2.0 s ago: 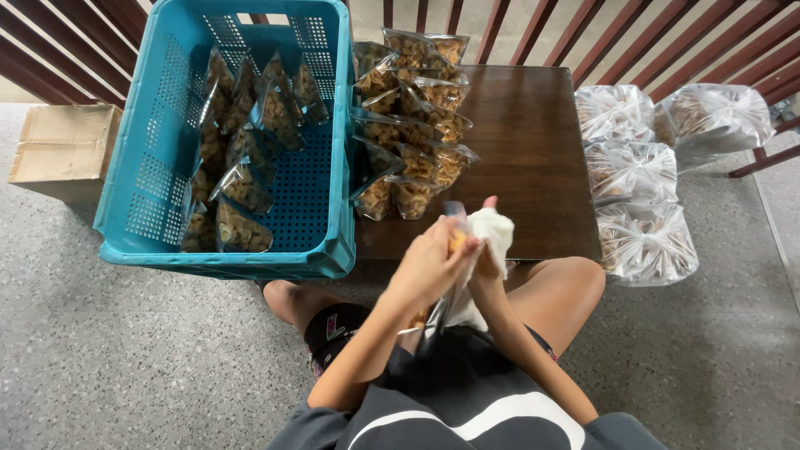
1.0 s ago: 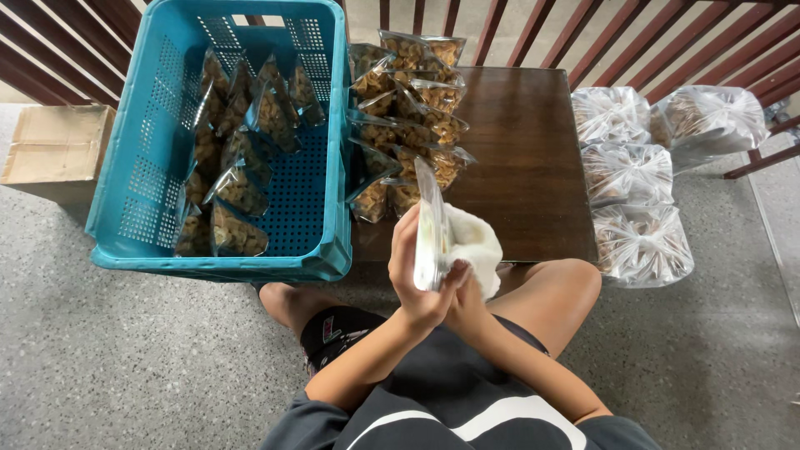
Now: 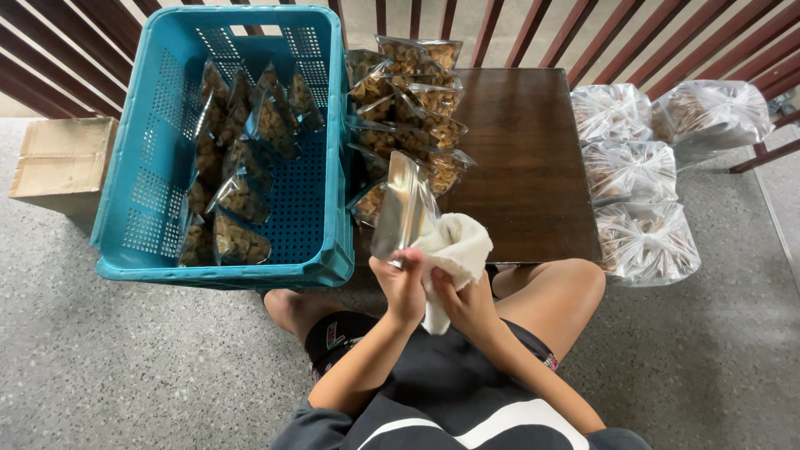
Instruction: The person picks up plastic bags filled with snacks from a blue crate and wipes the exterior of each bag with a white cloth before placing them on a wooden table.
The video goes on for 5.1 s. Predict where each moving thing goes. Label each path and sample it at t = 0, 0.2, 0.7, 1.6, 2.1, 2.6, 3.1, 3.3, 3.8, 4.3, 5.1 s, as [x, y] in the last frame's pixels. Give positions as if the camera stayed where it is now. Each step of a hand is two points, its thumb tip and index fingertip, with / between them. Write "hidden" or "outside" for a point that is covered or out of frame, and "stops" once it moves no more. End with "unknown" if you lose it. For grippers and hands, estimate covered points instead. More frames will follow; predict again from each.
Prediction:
white cloth: [455, 254] [447, 259] [471, 271] [462, 239] [411, 240] [415, 259] [423, 251] [434, 296] [508, 313] [473, 263] [468, 264]
clear and silver snack pouch: [405, 210] [383, 196] [400, 203] [430, 209] [410, 165] [374, 197] [382, 202] [374, 220] [487, 256] [465, 204] [445, 198]
left hand: [413, 251]/[416, 264] [353, 228]/[374, 248] [344, 179]/[388, 187] [413, 246]/[438, 204] [372, 238]/[405, 208] [365, 223]/[365, 194] [374, 226]/[379, 199] [347, 220]/[341, 197] [486, 245]/[493, 224] [475, 260]/[469, 221] [240, 193]/[199, 173]
right hand: [434, 273]/[432, 267] [430, 282]/[436, 263] [486, 250]/[465, 236] [453, 194]/[503, 173] [408, 246]/[417, 197] [402, 277]/[425, 229] [411, 269]/[434, 214] [430, 306]/[434, 254] [498, 265]/[497, 234] [483, 211]/[480, 193] [472, 258]/[473, 247]

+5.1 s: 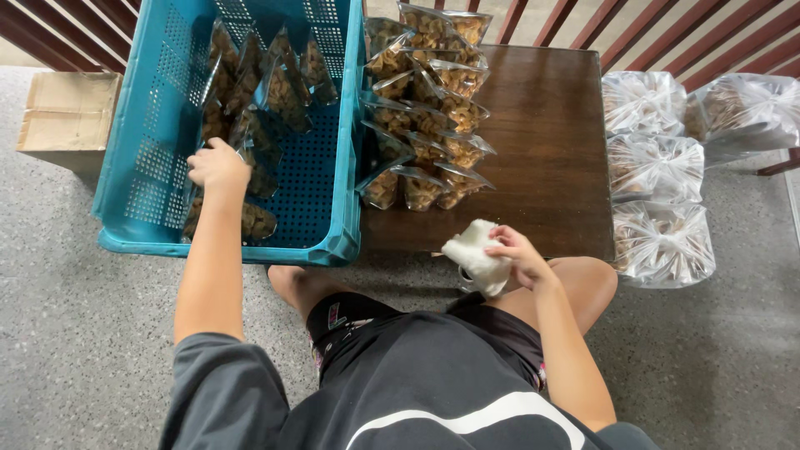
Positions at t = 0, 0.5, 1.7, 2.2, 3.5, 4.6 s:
white cloth: [479, 256] [510, 267] [509, 292] [503, 250] [464, 258] [448, 232]
clear and silver snack pouch: [256, 179] [255, 172] [234, 158] [355, 239] [421, 330] [425, 321]
left hand: [251, 166]/[210, 143] [233, 176]/[223, 170] [205, 131]/[205, 134] [262, 164]/[272, 148] [433, 235]/[431, 227] [424, 235]/[428, 225]
right hand: [484, 252]/[485, 239] [522, 275]/[505, 254] [553, 274]/[541, 263] [523, 249]/[509, 221] [453, 296]/[449, 253] [452, 249]/[437, 236]

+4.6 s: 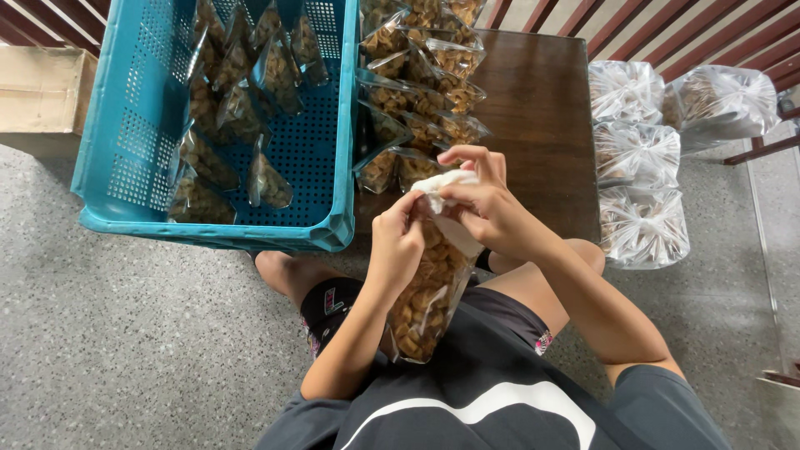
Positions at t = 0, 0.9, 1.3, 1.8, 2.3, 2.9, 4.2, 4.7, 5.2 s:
white cloth: [448, 200] [449, 198] [472, 210] [449, 215] [459, 221] [485, 220] [428, 261] [457, 235] [457, 214]
clear and silver snack pouch: [428, 288] [421, 283] [418, 284] [434, 290] [425, 285] [427, 266] [458, 190] [463, 160] [453, 176]
left hand: [422, 205]/[426, 195] [395, 212]/[411, 203] [395, 211]/[400, 203] [426, 222]/[426, 214] [407, 207]/[409, 207] [400, 187]/[402, 192] [444, 81]/[466, 114] [431, 183]/[442, 138] [436, 209]/[420, 146]
right hand: [452, 218]/[436, 204] [449, 228]/[443, 207] [479, 192]/[468, 184] [454, 227]/[451, 210] [469, 228]/[450, 213] [474, 214]/[467, 197] [422, 271]/[478, 216] [458, 236]/[488, 184] [444, 233]/[478, 183]

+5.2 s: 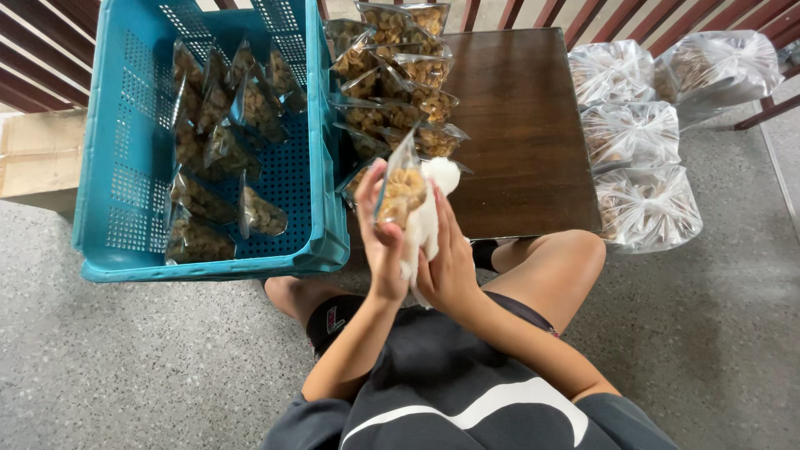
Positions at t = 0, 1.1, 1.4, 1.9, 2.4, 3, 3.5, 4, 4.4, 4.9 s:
white cloth: [425, 225] [443, 252] [439, 258] [417, 255] [422, 255] [397, 233] [313, 210] [330, 203] [399, 197] [456, 247]
clear and silver snack pouch: [400, 194] [398, 180] [406, 200] [373, 202] [381, 206] stops
clear and silver snack pouch: [260, 212] [260, 212] [260, 212] [260, 212] [260, 212] [260, 212] [250, 204] [216, 166] [352, 257] [409, 290]
left hand: [389, 227]/[379, 164] [384, 192]/[383, 147] [404, 196]/[409, 177] [358, 204]/[357, 194] [364, 221]/[366, 188] [372, 209]/[371, 206] [263, 221]/[236, 222] [181, 160]/[178, 165] [319, 183]/[322, 179] [413, 203]/[400, 216]
right hand: [415, 245]/[440, 192] [443, 246]/[448, 195] [419, 210]/[417, 187] [392, 207]/[396, 182] [412, 218]/[413, 217] [419, 255]/[412, 241] [328, 178]/[306, 143] [335, 170]/[328, 129] [421, 215]/[406, 144] [451, 236]/[446, 223]

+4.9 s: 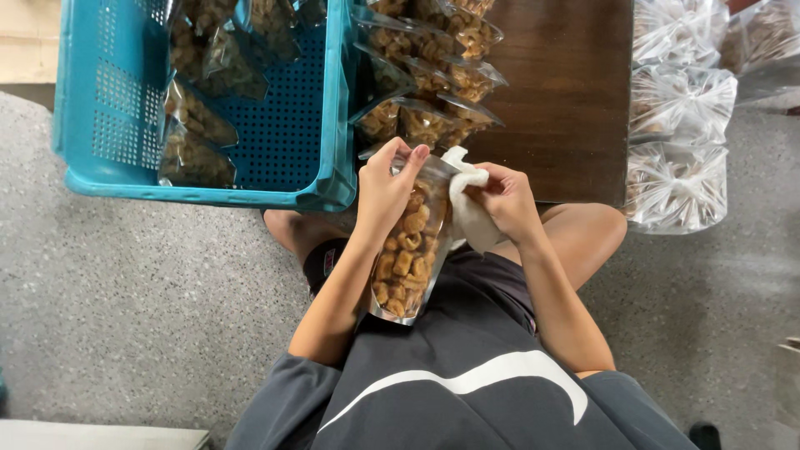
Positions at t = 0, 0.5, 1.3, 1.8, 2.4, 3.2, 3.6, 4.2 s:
white cloth: [470, 202] [466, 157] [448, 178] [459, 160] [489, 182] [492, 218] [501, 217] [508, 171]
clear and silver snack pouch: [412, 244] [411, 261] [414, 257] [426, 252] [428, 231] [432, 239] [433, 237] [461, 195]
left hand: [430, 149]/[413, 162] [428, 173]/[422, 159] [424, 158]/[432, 159] [436, 164]/[447, 152] [427, 156]/[426, 160] [439, 156]/[434, 165] [449, 150]/[443, 157] [462, 151]/[441, 129]
right hand: [466, 190]/[463, 175] [453, 206]/[450, 164] [447, 192]/[443, 167] [455, 202]/[452, 174] [492, 165]/[490, 163] [479, 191]/[483, 191] [475, 189]/[480, 182] [526, 138]/[499, 133]

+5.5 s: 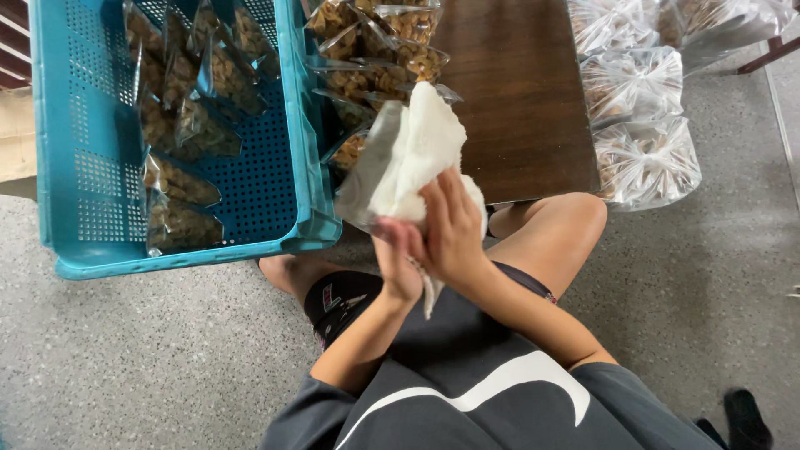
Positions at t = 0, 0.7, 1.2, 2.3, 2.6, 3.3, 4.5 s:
white cloth: [422, 162] [452, 215] [456, 186] [459, 251] [438, 237] [448, 227] [427, 198]
clear and silver snack pouch: [372, 169] [385, 168] [433, 184] [457, 192] [422, 186] [404, 187] hidden
left hand: [385, 226]/[411, 239] [338, 163]/[320, 139] [393, 230]/[433, 158] [448, 196]/[451, 169] [403, 190]/[394, 191] [428, 223]/[416, 202] [345, 145]/[345, 132]
right hand: [406, 224]/[428, 176] [444, 258]/[460, 220] [424, 235]/[442, 188] [456, 221]/[448, 199] [428, 203]/[428, 186] [445, 205]/[442, 198] [450, 211]/[424, 203]

